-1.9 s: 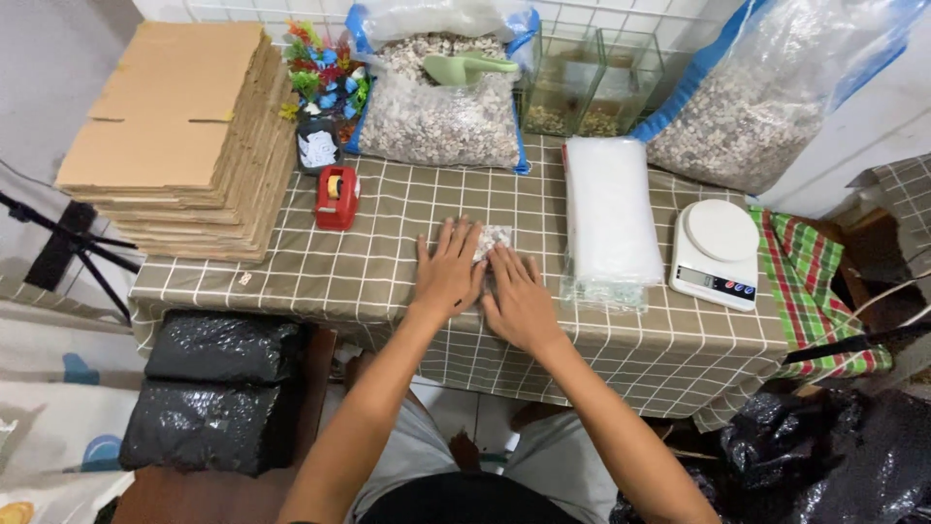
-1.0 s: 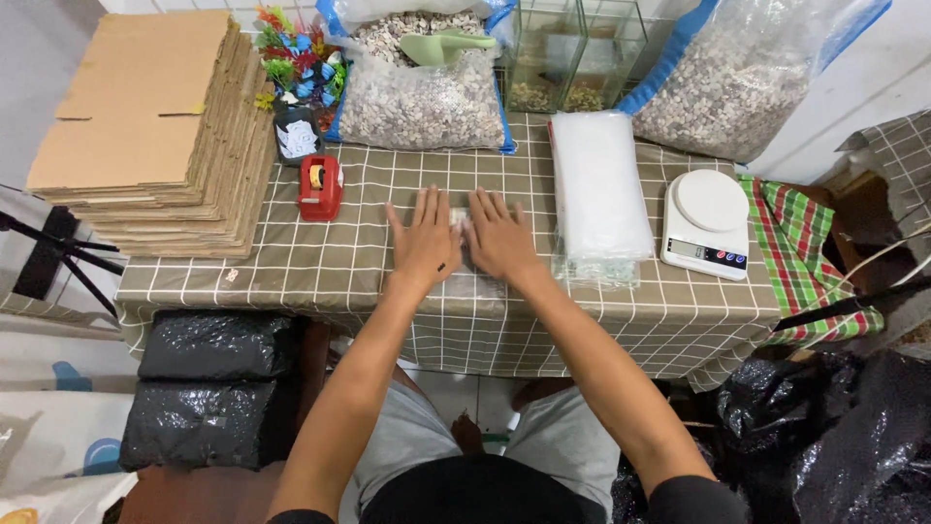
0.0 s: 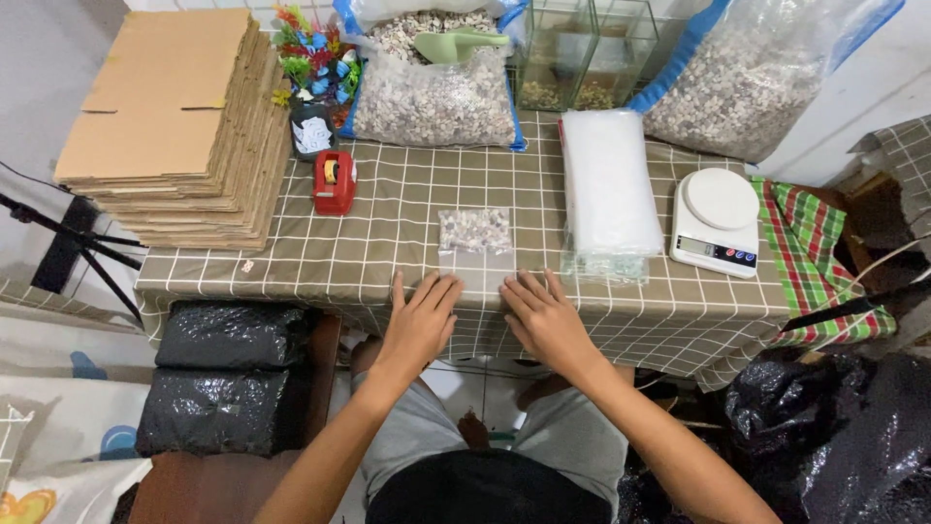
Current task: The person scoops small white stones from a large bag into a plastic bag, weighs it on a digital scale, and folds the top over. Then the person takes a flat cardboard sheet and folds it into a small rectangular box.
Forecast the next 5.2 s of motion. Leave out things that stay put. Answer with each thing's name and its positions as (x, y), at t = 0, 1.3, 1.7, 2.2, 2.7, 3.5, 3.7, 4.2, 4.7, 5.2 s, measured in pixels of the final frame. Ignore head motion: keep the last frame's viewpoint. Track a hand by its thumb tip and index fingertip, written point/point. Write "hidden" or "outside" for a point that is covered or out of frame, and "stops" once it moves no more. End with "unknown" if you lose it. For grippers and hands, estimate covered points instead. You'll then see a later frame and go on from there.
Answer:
small clear plastic bag of white stones: (476, 230) (477, 237) (477, 239) (481, 177) (485, 221) (481, 222) (496, 227) (488, 229) (480, 232) (472, 234)
left hand: (453, 315)/(461, 285) (446, 223)/(446, 222) (444, 221)/(443, 223) (451, 189)/(449, 189) (462, 230)/(465, 207) (481, 251)/(477, 202) (483, 214)/(477, 181) (501, 227)/(494, 182) (502, 236)/(495, 182) (464, 178)/(449, 155)
right hand: (505, 319)/(500, 289) (501, 219)/(499, 210) (500, 221)/(500, 218) (516, 177)/(521, 173) (512, 231)/(508, 215) (491, 228)/(481, 198) (498, 177)/(491, 170) (463, 192)/(474, 168) (462, 188)/(473, 165) (482, 180)/(493, 159)

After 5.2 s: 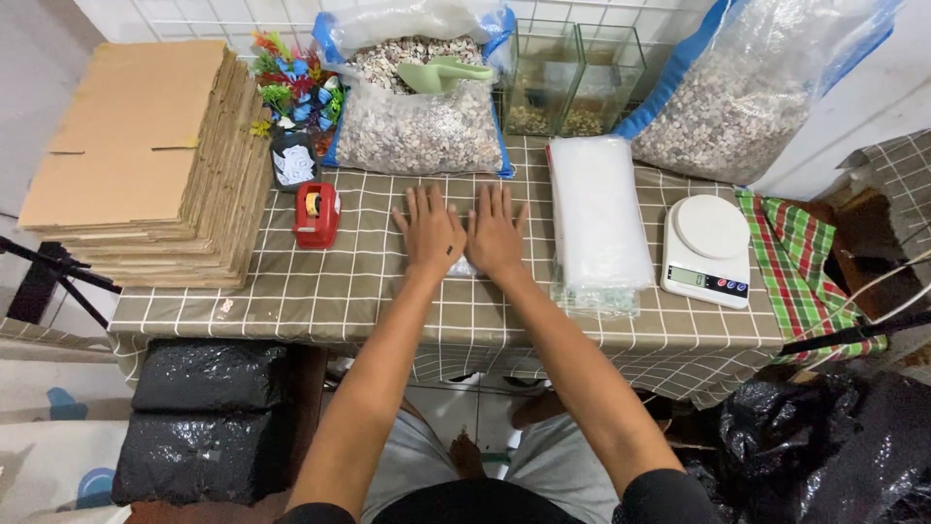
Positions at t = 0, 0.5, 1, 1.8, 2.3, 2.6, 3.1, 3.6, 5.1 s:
small clear plastic bag of white stones: (461, 266) (463, 264) (463, 256) (469, 248) stops
left hand: (452, 210)/(436, 186) (444, 219)/(429, 193) (440, 190)/(422, 189) (404, 259)/(373, 231) (409, 271)/(371, 238) (419, 312)/(388, 277) (253, 323)/(248, 305) (232, 339)/(223, 311) (113, 335)/(118, 329)
right hand: (470, 212)/(481, 189) (474, 217)/(485, 183) (472, 210)/(490, 188) (425, 277)/(433, 233) (479, 300)/(492, 256) (479, 328)/(501, 281) (706, 326)/(707, 298) (718, 353)/(718, 326) (661, 354)/(675, 325)

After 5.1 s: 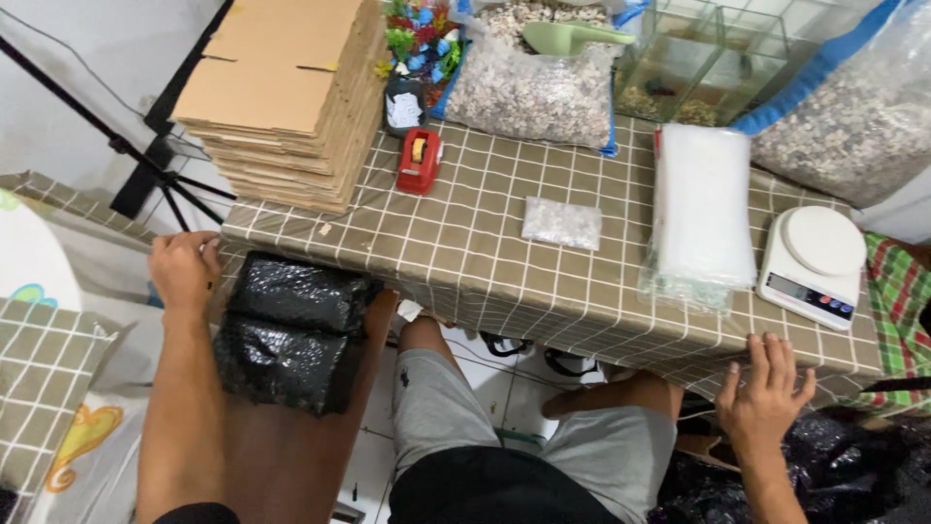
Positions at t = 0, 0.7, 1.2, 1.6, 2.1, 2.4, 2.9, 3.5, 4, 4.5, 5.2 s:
black bubble wrap sheet: hidden hidden hidden outside outside outside outside outside outside (843, 519) (725, 438)
left hand: (212, 242)/(216, 237) (543, 228)/(558, 177) (554, 246)/(548, 204) (540, 221)/(526, 181) (631, 301)/(639, 309) (757, 469)/(761, 468) (662, 455)/(656, 451) (661, 454)/(663, 450) (745, 519)/(703, 501) (709, 462)/(726, 464) (680, 422)/(654, 303)
right hand: (732, 363)/(756, 336) (561, 242)/(576, 202) (553, 254)/(569, 216) (578, 280)/(578, 252) (721, 462)/(714, 440) outside outside outside outside outside (768, 409)/(781, 378)

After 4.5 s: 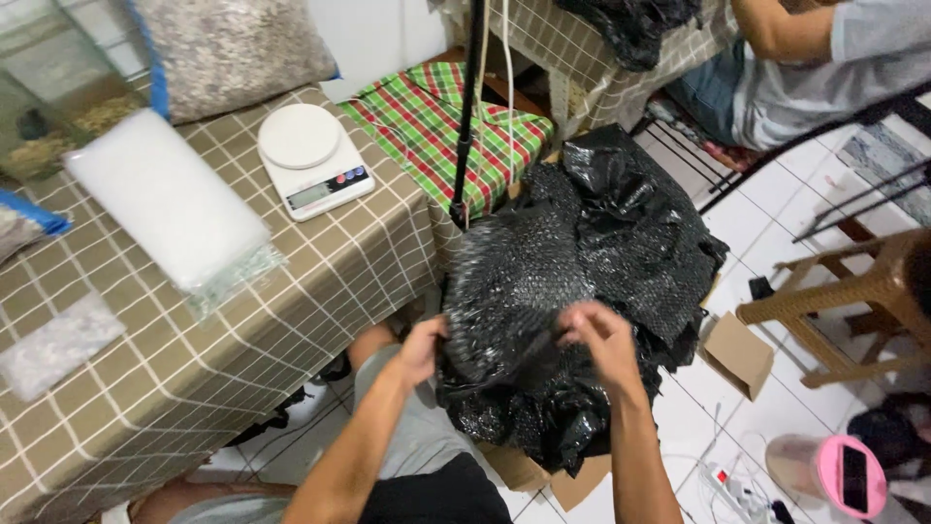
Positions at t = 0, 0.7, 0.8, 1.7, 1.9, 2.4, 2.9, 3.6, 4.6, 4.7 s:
black bubble wrap sheet: (512, 291) (162, 482) outside (323, 298) (448, 287) (550, 295) (518, 360) (486, 370) hidden hidden
left hand: (446, 336)/(458, 324) (137, 503)/(51, 407) (36, 505)/outside (346, 475)/(366, 433) (470, 445)/(497, 394) (516, 358)/(501, 334) (444, 352)/(442, 342) (227, 404)/(251, 370) outside outside
right hand: (572, 315)/(564, 310) (204, 399)/(147, 385) (99, 449)/(11, 444) (310, 52)/(362, 38) (509, 77)/(503, 61) (632, 279)/(618, 270) (575, 436)/(575, 439) (406, 338)/(425, 348) (43, 369)/(16, 336) (38, 369)/(14, 336)

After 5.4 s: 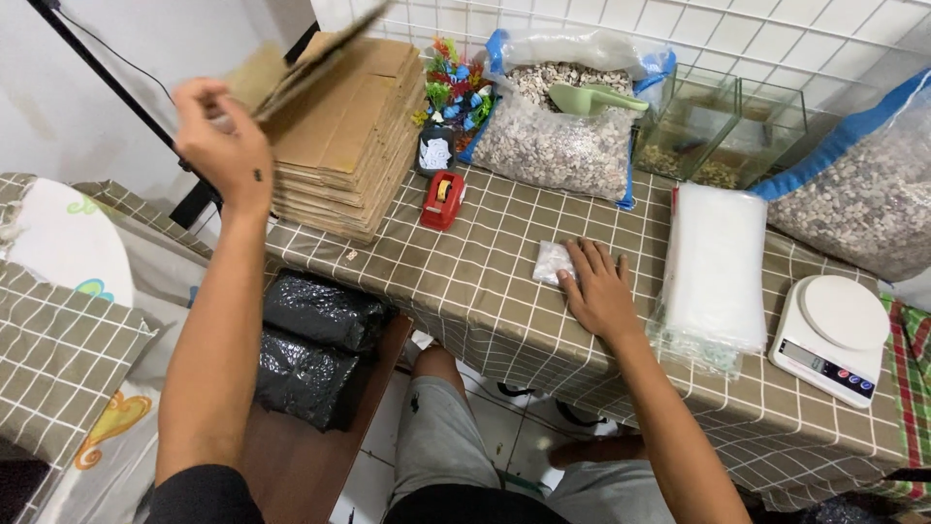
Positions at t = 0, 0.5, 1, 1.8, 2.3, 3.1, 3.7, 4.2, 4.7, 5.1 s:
brown folding cardboard box: (291, 73) (241, 165) (495, 348) (574, 370) (582, 379) (596, 403) (594, 422) (595, 391) (569, 398) (586, 252)
left hand: (222, 100)/(228, 88) (58, 180)/(92, 212) (413, 264)/(418, 257) (486, 334)/(485, 300) (516, 381)/(514, 295) (530, 433)/(536, 362) (535, 378)/(505, 305) (527, 393)/(531, 359) (501, 379)/(506, 367) (531, 233)/(536, 218)
right hand: (561, 273)/(567, 240) (588, 257)/(597, 213) (512, 478)/(582, 359) (648, 500)/(684, 369) (693, 479)/(708, 368) (695, 503)/(695, 420) (721, 511)/(746, 369) (705, 447)/(688, 404) (656, 440)/(646, 401) (684, 276)/(675, 252)

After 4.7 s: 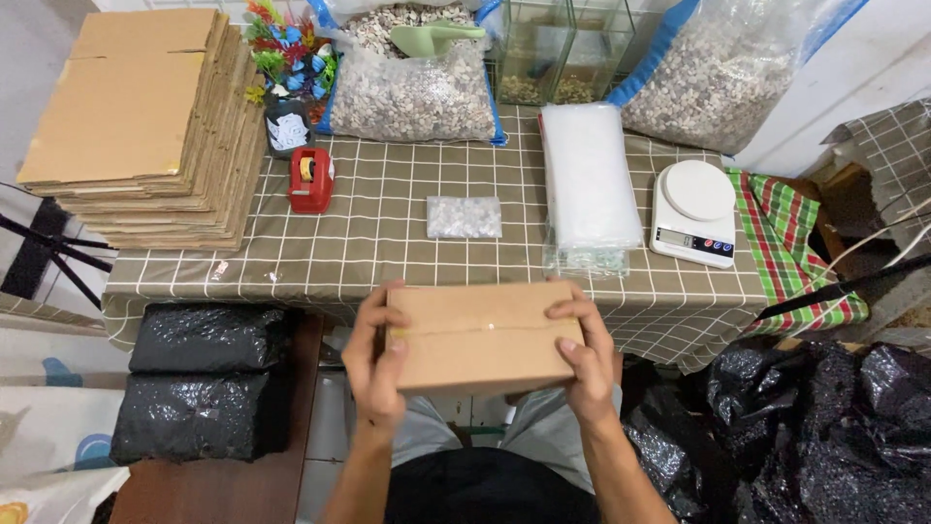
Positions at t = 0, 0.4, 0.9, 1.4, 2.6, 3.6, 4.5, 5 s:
brown folding cardboard box: (483, 338) (465, 195) (454, 199) (453, 203) stops
left hand: (399, 341)/(404, 327) (390, 184)/(392, 168) (388, 195)/(393, 179) (367, 192)/(382, 153) (389, 198)/(390, 168) (384, 196)/(377, 155) (393, 196)/(386, 160) (330, 175)/(326, 150)
right hand: (559, 348)/(546, 316) (548, 189)/(536, 169) (526, 182)/(519, 162) (526, 188)/(535, 152) (528, 195)/(539, 171) (536, 191)/(537, 163) (526, 188)/(524, 147) (528, 186)/(525, 149)

